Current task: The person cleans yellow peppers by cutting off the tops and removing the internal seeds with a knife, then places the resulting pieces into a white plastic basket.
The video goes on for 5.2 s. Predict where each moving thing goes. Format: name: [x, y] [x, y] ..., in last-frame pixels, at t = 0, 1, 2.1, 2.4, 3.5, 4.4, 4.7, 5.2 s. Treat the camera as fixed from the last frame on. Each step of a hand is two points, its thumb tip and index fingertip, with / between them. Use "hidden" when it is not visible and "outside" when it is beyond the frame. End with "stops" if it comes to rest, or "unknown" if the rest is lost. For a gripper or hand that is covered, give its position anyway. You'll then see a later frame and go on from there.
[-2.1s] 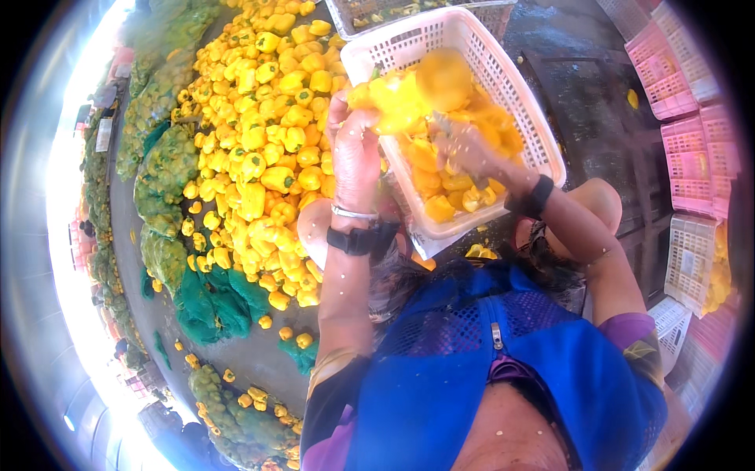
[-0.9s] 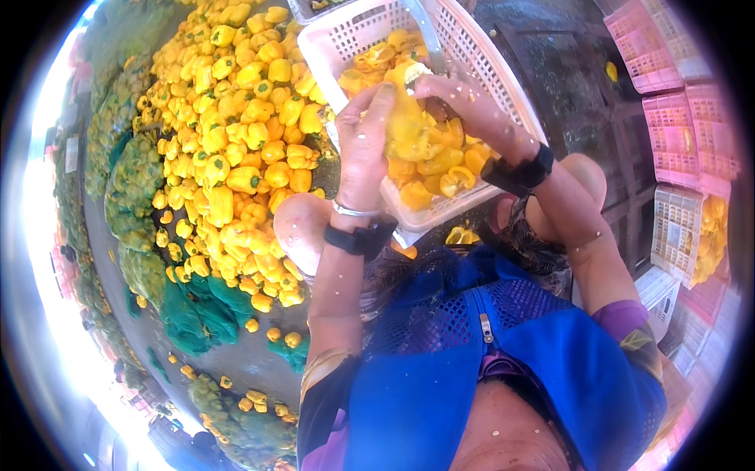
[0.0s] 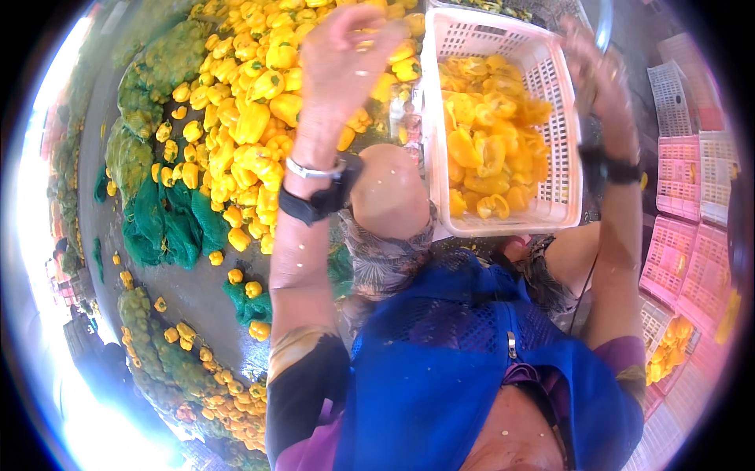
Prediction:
curved knife: [599, 45] [568, 88] [522, 103] [510, 107] [551, 79] [569, 71] [583, 21] [555, 89]
yellow bell pepper: hidden [361, 118] [544, 96] [537, 56] [519, 98] [526, 97] hidden hidden
left hand: [399, 24]/[386, 18] [362, 108]/[339, 115] [531, 113]/[540, 91] [532, 58]/[517, 30] [540, 84]/[527, 74] [539, 115]/[514, 87] [529, 102]/[513, 82] [287, 99]/[278, 85]
right hand: [583, 53]/[569, 40] [549, 91]/[543, 84] [515, 117]/[514, 91] [503, 122]/[501, 111] [537, 105]/[532, 97] [551, 66]/[547, 72] outside [533, 96]/[527, 87]

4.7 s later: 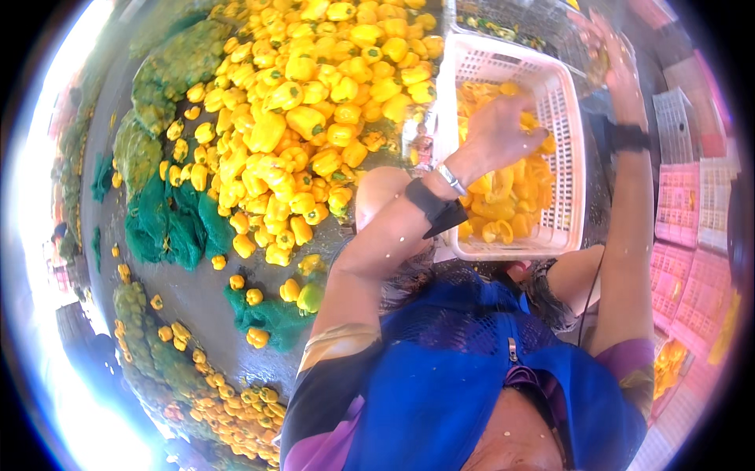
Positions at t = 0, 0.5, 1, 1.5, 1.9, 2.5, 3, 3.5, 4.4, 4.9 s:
curved knife: [598, 59] [567, 123] [555, 127] [543, 132] [531, 131] [527, 113] [537, 96] [578, 149] [545, 156] [577, 149]
yellow bell pepper: hidden hidden [310, 118] [308, 118] [326, 112] [477, 81] [544, 134] [523, 131] [499, 163] [498, 175]
left hand: [544, 136]/[529, 116] [309, 110]/[301, 95] [315, 127]/[328, 116] [317, 130]/[327, 125] [330, 121]/[329, 105] [485, 95]/[471, 61] [541, 151]/[557, 129] [543, 117]/[535, 83] [547, 174]/[538, 147] [541, 191]/[546, 164]
right hand: [600, 31]/[585, 29] [546, 128]/[540, 119] [538, 133]/[532, 127] [527, 137]/[521, 132] [516, 144]/[510, 138] [519, 144]/[515, 113] [532, 160]/[533, 138] [559, 154]/[559, 131] [524, 167]/[545, 136] [552, 182]/[552, 162]

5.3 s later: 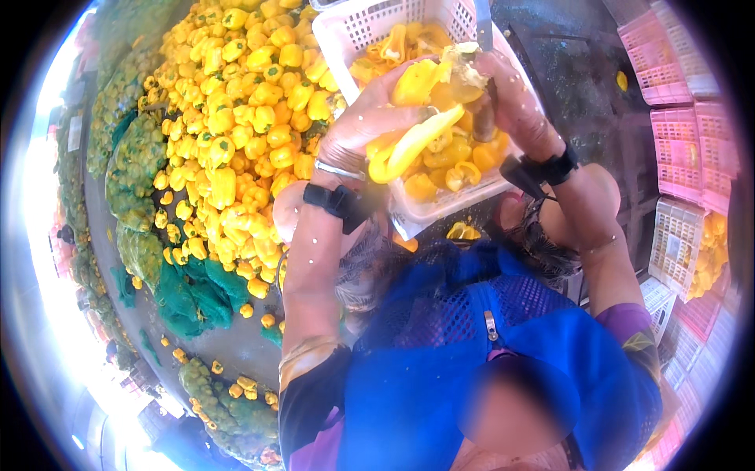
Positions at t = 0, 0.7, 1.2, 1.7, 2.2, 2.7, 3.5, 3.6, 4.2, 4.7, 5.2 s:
curved knife: [485, 41] [473, 28] [452, 89] [463, 96] [459, 96] [460, 35] [456, 87] [453, 92] [437, 116] [372, 115] [306, 135]
yellow bell pepper: [413, 115] hidden hidden hidden [450, 80] [435, 81] stops
large yellow bell pepper: [223, 188] [223, 188] [223, 188] [223, 188] [223, 188] [223, 188] [228, 181] [234, 178] [239, 184] [223, 152] [261, 116]
pale pepper core: [465, 71] [453, 30] [433, 54] [437, 57] [443, 63] hidden hidden hidden hidden hidden hidden
left hand: [434, 113]/[439, 69] [420, 53]/[400, 45] [405, 40]/[422, 52] [413, 37]/[428, 49] [421, 46]/[424, 60] [365, 38]/[348, 49] [229, 181]/[216, 187] [233, 178]/[217, 181] [233, 178]/[230, 183] [212, 161]/[196, 157] [272, 144]/[210, 135]
right hand: [475, 62]/[456, 63] [474, 23]/[451, 35] [432, 64]/[425, 60] [435, 66]/[432, 65] [431, 76]/[427, 67] [438, 18]/[436, 10] [440, 107]/[436, 97] [438, 114]/[436, 104] [421, 136]/[419, 124] [362, 151]/[359, 135] [317, 178]/[296, 131]

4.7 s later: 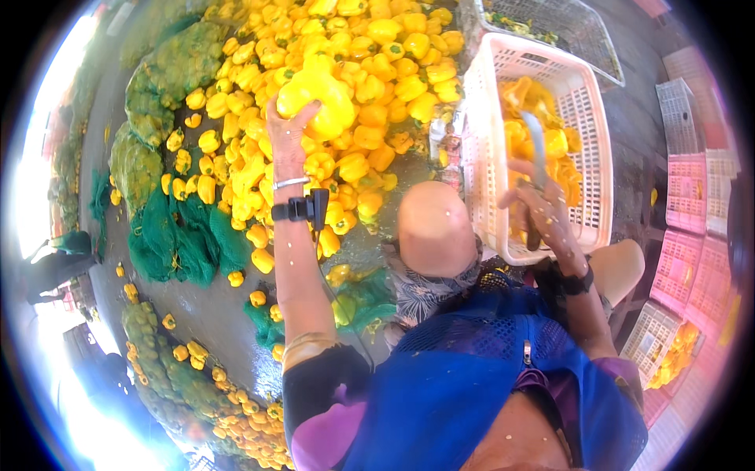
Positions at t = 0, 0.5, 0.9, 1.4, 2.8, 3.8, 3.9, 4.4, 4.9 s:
curved knife: [539, 159] [553, 161] [584, 178] [554, 195] [598, 190] [639, 94] [642, 71] [570, 183] [551, 173]
large yellow bell pepper: [319, 101] [462, 97] [537, 135] [573, 157] [513, 207] [530, 159] stops
left hand: [319, 103]/[290, 89] [506, 142]/[472, 87] [574, 185]/[580, 142] [616, 216]/[625, 184] [589, 241]/[588, 200] [573, 136]/[542, 95] [499, 119]/[468, 92] [285, 172]/[288, 186] [304, 161]/[301, 166]
right hand: [521, 184]/[512, 167] [543, 202]/[541, 150] [575, 204]/[584, 161] [548, 217]/[555, 180] [584, 227]/[584, 204] [642, 84]/[628, 60] [636, 71]/[642, 36] [564, 162]/[553, 154] [536, 190]/[530, 181]

